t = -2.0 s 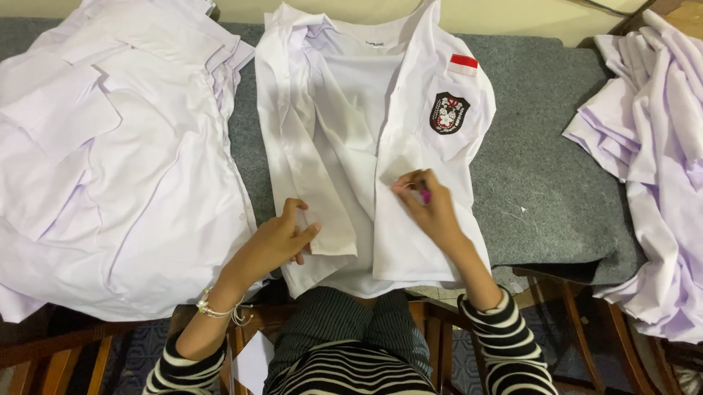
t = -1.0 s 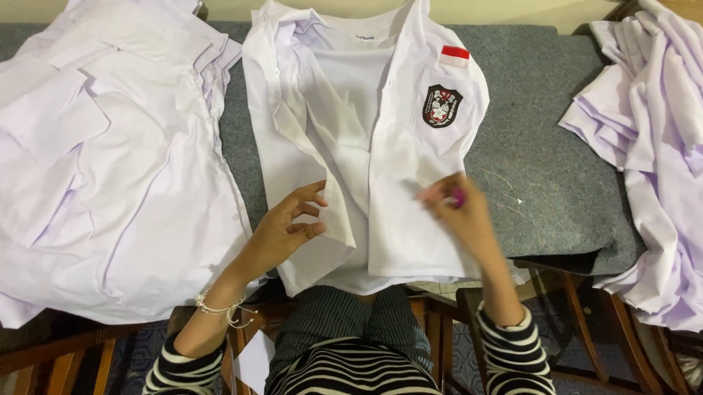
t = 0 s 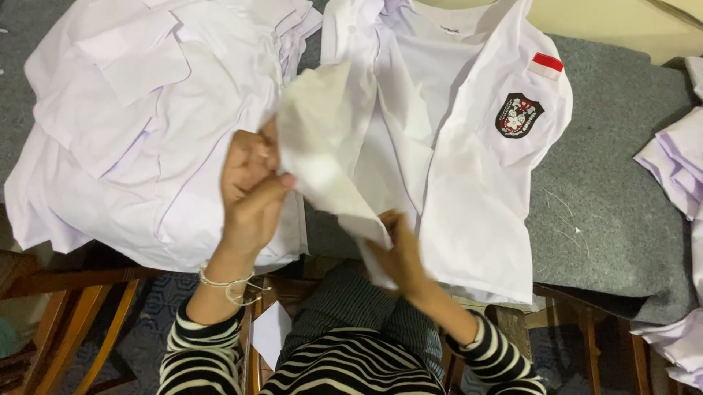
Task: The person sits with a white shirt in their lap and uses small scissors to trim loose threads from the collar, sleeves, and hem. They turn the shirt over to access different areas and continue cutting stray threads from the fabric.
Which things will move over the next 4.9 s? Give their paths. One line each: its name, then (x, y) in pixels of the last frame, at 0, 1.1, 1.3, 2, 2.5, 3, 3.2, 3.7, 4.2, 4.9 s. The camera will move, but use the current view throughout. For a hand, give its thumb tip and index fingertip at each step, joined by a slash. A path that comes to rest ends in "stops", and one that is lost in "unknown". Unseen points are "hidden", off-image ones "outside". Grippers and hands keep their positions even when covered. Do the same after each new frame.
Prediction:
white shirt with badge and flag patch: (428, 154) (446, 135) (447, 135) (444, 135) (445, 137) stops
pink and black thread snips: (393, 230) (529, 194) (531, 192) (513, 199) (474, 248) (464, 255) (455, 260) (463, 246) (449, 229) (451, 230)
left hand: (290, 173)/(260, 151) (325, 181)/(336, 148) (334, 190)/(330, 144) (377, 216)/(402, 225) (394, 228)/(414, 223) (409, 223)/(422, 213) (395, 231)/(408, 214) (408, 226)/(408, 204) (395, 219)/(398, 197) (396, 229)/(395, 194)
right hand: (364, 241)/(383, 227) (500, 178)/(516, 188) (506, 176)/(522, 193) (480, 207)/(509, 202) (432, 231)/(435, 218) (425, 230)/(427, 217) (426, 228)/(423, 226) (434, 225)/(435, 218) (432, 236)/(445, 212) (428, 234)/(440, 216)

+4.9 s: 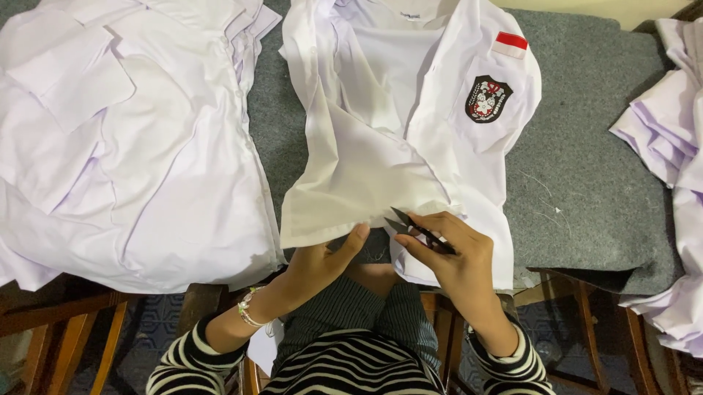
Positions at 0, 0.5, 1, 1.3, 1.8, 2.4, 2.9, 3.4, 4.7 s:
pink and black thread snips: (420, 230) (409, 233) (411, 232) (414, 233) (422, 231) (444, 224) (416, 251) (425, 236) (408, 232)
left hand: (366, 233)/(361, 197) (369, 232)/(367, 202) (370, 233)/(367, 203) (366, 232)/(367, 201) (368, 231)/(363, 195) (377, 239)/(367, 196) (378, 243)/(372, 205) (376, 238)/(367, 201) (368, 237)/(365, 207)
right hand: (397, 236)/(407, 217) (390, 239)/(398, 220) (396, 235)/(402, 220) (396, 233)/(403, 223) (402, 234)/(410, 217) (414, 210)/(420, 220) (398, 232)/(393, 222) (414, 215)/(409, 216) (395, 244)/(400, 221)

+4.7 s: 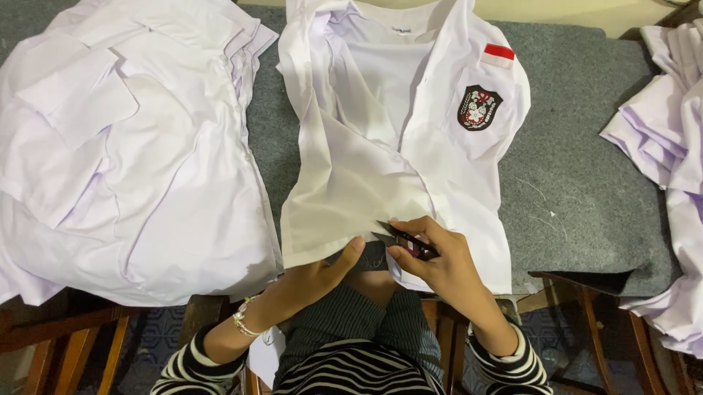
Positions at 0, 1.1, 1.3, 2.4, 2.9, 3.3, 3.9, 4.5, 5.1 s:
white shirt with badge and flag patch: (401, 145) (400, 147) (401, 146) (378, 148) (381, 145) (383, 145) (383, 138) (378, 141) (378, 143)
pink and black thread snips: (404, 239) (407, 241) (440, 215) (438, 216) (545, 179) (495, 189) (451, 201) (450, 201) (440, 242)
left hand: (365, 245)/(361, 216) (366, 248)/(358, 227) (352, 234)/(347, 211) (147, 160)/(170, 140) (160, 124)/(139, 95) (283, 186)/(250, 152) (318, 185)/(312, 194) (377, 237)/(356, 192) (355, 232)/(345, 203)
right hand: (392, 251)/(396, 228) (392, 248)/(405, 227) (431, 221)/(440, 197) (419, 250)/(433, 219) (499, 187)/(526, 187) (473, 177)/(489, 184) (413, 197)/(440, 197) (410, 200)/(439, 207) (396, 226)/(431, 242)

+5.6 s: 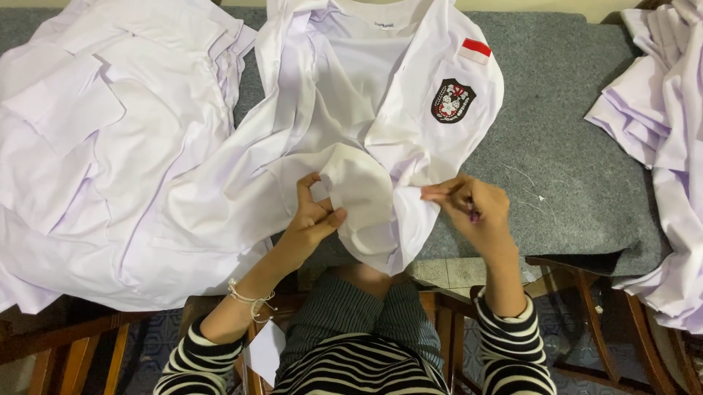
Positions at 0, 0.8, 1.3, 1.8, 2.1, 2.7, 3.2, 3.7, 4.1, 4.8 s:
white shirt with badge and flag patch: (362, 134) (366, 133) (375, 132) (388, 131) (388, 132) (399, 152) (386, 146) (417, 153) (415, 80) (405, 157)
pink and black thread snips: (472, 212) (513, 180) (570, 181) (678, 202) (678, 201) (678, 236) (444, 248) (560, 207) (613, 70) (656, 87)
left hand: (340, 211)/(326, 179) (278, 191)/(278, 195) (295, 233)/(309, 242) (301, 264)/(326, 213) (186, 191)/(171, 166) (318, 256)/(319, 231) (437, 339)/(456, 316) (339, 100)/(300, 48) outside (280, 231)/(266, 213)
right hand: (421, 193)/(457, 210) (479, 175)/(497, 182) (524, 174)/(545, 178) (651, 159)/(666, 174) (653, 168)/(680, 178) (597, 200)/(621, 231) (414, 261)/(420, 235) (505, 222)/(529, 208) (556, 85)/(592, 73) (605, 75)/(635, 67)

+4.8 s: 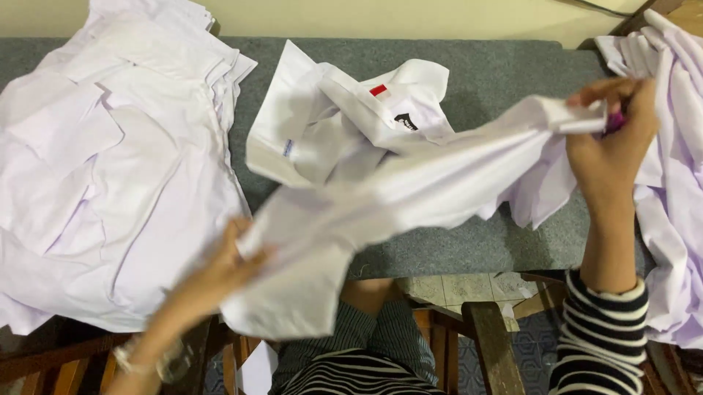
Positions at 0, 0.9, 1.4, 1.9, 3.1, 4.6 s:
white shirt with badge and flag patch: (390, 181) (368, 212) (362, 206) (376, 206) (377, 204) (382, 205)
pink and black thread snips: (615, 118) (546, 195) (590, 192) (585, 181) (558, 168) (558, 168)
left hand: (271, 253)/(259, 235) (222, 193)/(195, 220) (234, 172)/(225, 185) (304, 171)/(305, 158) (359, 210)/(355, 206) (390, 166)/(384, 160)
right hand: (573, 105)/(598, 99) (530, 206)/(543, 204) (544, 212)/(569, 196) (561, 184)/(587, 192) (453, 172)/(451, 170) (400, 186)/(406, 172)

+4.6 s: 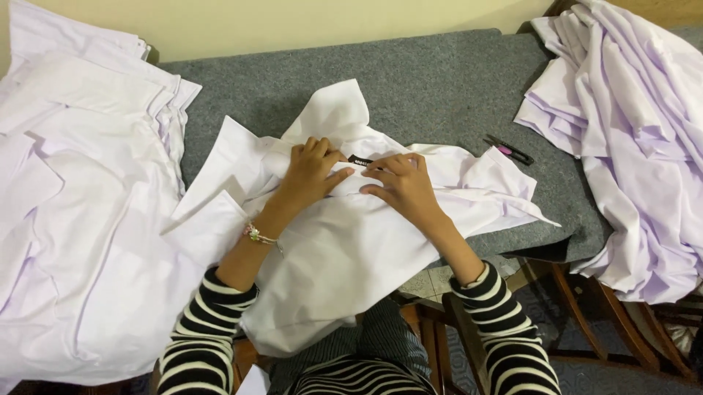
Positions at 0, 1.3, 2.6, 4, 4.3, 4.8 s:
right hand: (362, 189)/(365, 174) (433, 127)/(441, 109) (411, 166)/(410, 160) (399, 168)/(399, 166) (415, 148)/(413, 144) (384, 188)/(383, 184)

